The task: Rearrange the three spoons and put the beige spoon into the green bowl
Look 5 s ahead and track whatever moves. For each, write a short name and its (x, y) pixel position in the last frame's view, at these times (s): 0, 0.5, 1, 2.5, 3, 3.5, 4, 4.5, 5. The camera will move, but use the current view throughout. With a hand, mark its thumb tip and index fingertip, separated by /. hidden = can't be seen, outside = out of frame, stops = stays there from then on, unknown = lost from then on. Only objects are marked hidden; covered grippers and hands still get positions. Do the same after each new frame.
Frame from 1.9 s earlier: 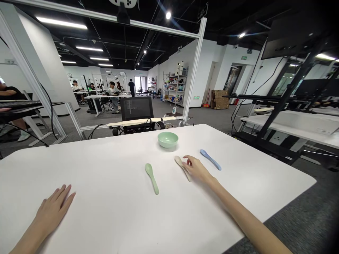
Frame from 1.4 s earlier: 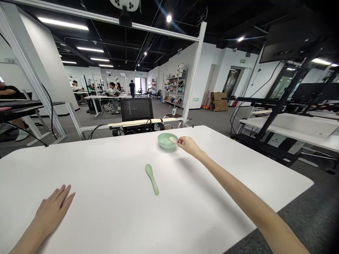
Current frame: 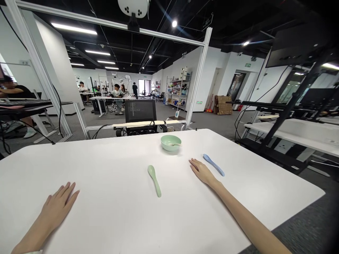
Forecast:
beige spoon: (175, 145) (175, 145) (176, 145) (184, 169) (185, 168) (186, 171) stops
green spoon: (155, 180) (155, 180) (155, 180) (155, 180) (155, 180) (155, 180) (155, 180) (155, 180) (167, 167)
blue spoon: (214, 164) (214, 164) (214, 164) (214, 164) (214, 164) (214, 164) (203, 158) (143, 179) (151, 183)
right hand: (191, 165)/(188, 161) (191, 165)/(188, 162) (180, 141)/(178, 142) (188, 172)/(185, 168) (188, 173)/(185, 169) (194, 163)/(195, 161) (201, 162)/(200, 163) (143, 183)/(149, 181) (169, 172)/(167, 163)

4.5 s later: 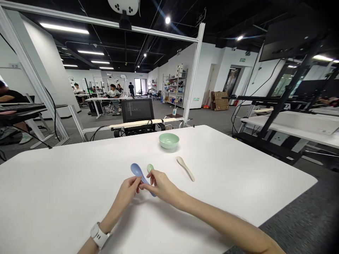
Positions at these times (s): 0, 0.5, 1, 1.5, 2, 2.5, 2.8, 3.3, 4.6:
green spoon: (151, 169) (166, 165) (210, 157) stops
blue spoon: (142, 179) (150, 182) (156, 179) stops
left hand: (144, 172)/(141, 186) (148, 176)/(147, 185) (153, 175)/(154, 183) (153, 176)/(155, 183) (153, 176)/(154, 183) (153, 175)/(154, 183) (154, 172)/(153, 183) (89, 178)/(89, 172) unknown
right hand: (143, 182)/(149, 180) (168, 169)/(166, 161) (211, 160)/(209, 156) (211, 161)/(209, 156) (211, 161)/(209, 156) (211, 160)/(209, 157) (210, 160)/(209, 156) (191, 153)/(188, 148) (185, 169)/(185, 166)

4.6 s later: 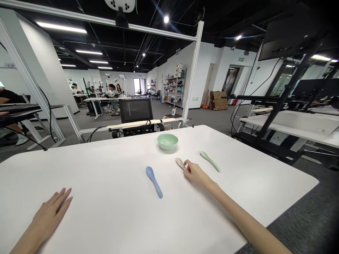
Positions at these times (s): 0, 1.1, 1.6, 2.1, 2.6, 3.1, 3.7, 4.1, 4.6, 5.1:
beige spoon: (183, 167) (169, 143) (171, 144) (171, 144) (171, 144) (168, 143) (184, 162) (188, 170) (188, 170) (184, 165)
green spoon: (210, 161) (210, 161) (210, 161) (210, 161) (210, 161) (210, 161) (210, 161) (201, 160) (191, 159) (180, 173)
right hand: (184, 171)/(184, 168) (171, 141)/(171, 143) (189, 160)/(185, 154) (189, 163)/(187, 159) (190, 159)/(186, 155) (170, 142)/(170, 143) (185, 161)/(184, 159) (198, 159)/(199, 155) (192, 161)/(191, 163) (182, 167)/(182, 165)

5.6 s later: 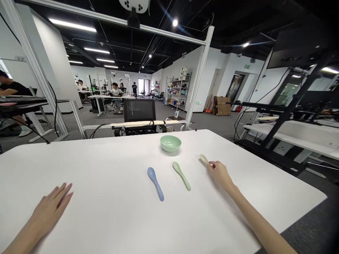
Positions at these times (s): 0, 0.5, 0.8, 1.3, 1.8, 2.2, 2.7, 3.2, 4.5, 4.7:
beige spoon: (207, 163) (209, 164) (209, 163) (214, 167) (214, 167) (214, 167) (214, 167) (209, 163) stops
right hand: (205, 162)/(206, 166) (211, 165)/(211, 166) (204, 163)/(206, 162) (185, 172)/(184, 176) (185, 170)/(187, 178) (185, 171)/(187, 177) (195, 160)/(193, 159) (209, 162)/(212, 164) (207, 161)/(210, 165) (207, 161)/(209, 166)

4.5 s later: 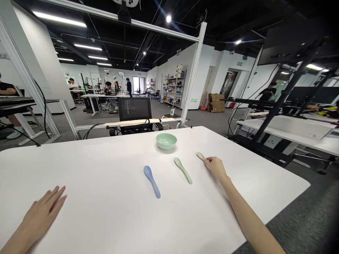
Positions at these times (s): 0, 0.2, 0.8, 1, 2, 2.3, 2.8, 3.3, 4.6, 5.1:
beige spoon: (204, 159) (204, 159) (204, 159) (204, 159) (210, 164) (210, 164) (205, 159) (176, 138) (171, 143) (171, 143)
right hand: (202, 157)/(205, 161) (202, 157)/(204, 161) (202, 157)/(205, 161) (202, 157)/(204, 161) (185, 162)/(182, 159) (192, 160)/(189, 156) (208, 162)/(204, 161) (182, 140)/(179, 141) (186, 163)/(182, 160) (186, 164)/(182, 161)

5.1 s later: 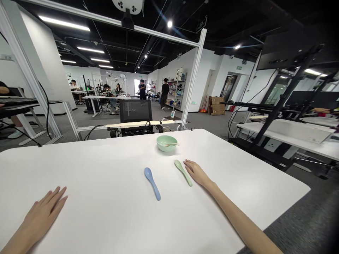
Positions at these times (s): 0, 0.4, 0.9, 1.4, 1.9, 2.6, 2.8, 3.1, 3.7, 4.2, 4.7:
beige spoon: (171, 145) (171, 145) (169, 145) (183, 139) (204, 161) (205, 161) (204, 161) (204, 161) (207, 163) stops
green spoon: (184, 172) (184, 172) (184, 172) (184, 172) (184, 172) (184, 172) (184, 172) (184, 172) (182, 169) (148, 182) (143, 187)
left hand: (63, 199)/(65, 189) (63, 198)/(64, 190) (63, 198)/(64, 190) (62, 198)/(64, 189) (61, 198)/(63, 190) (62, 198)/(64, 189) (62, 198)/(64, 190) (62, 198)/(65, 189) (74, 192)/(76, 183) (151, 177)/(147, 192) (144, 175)/(142, 188)
right hand: (186, 166)/(182, 163) (185, 153)/(181, 150) (171, 144)/(169, 144) (184, 140)/(183, 139) (205, 160)/(205, 162) (206, 163)/(206, 161) (206, 162)/(206, 161) (206, 162)/(206, 161) (183, 169)/(185, 167) (146, 190)/(149, 183) (158, 184)/(155, 178)

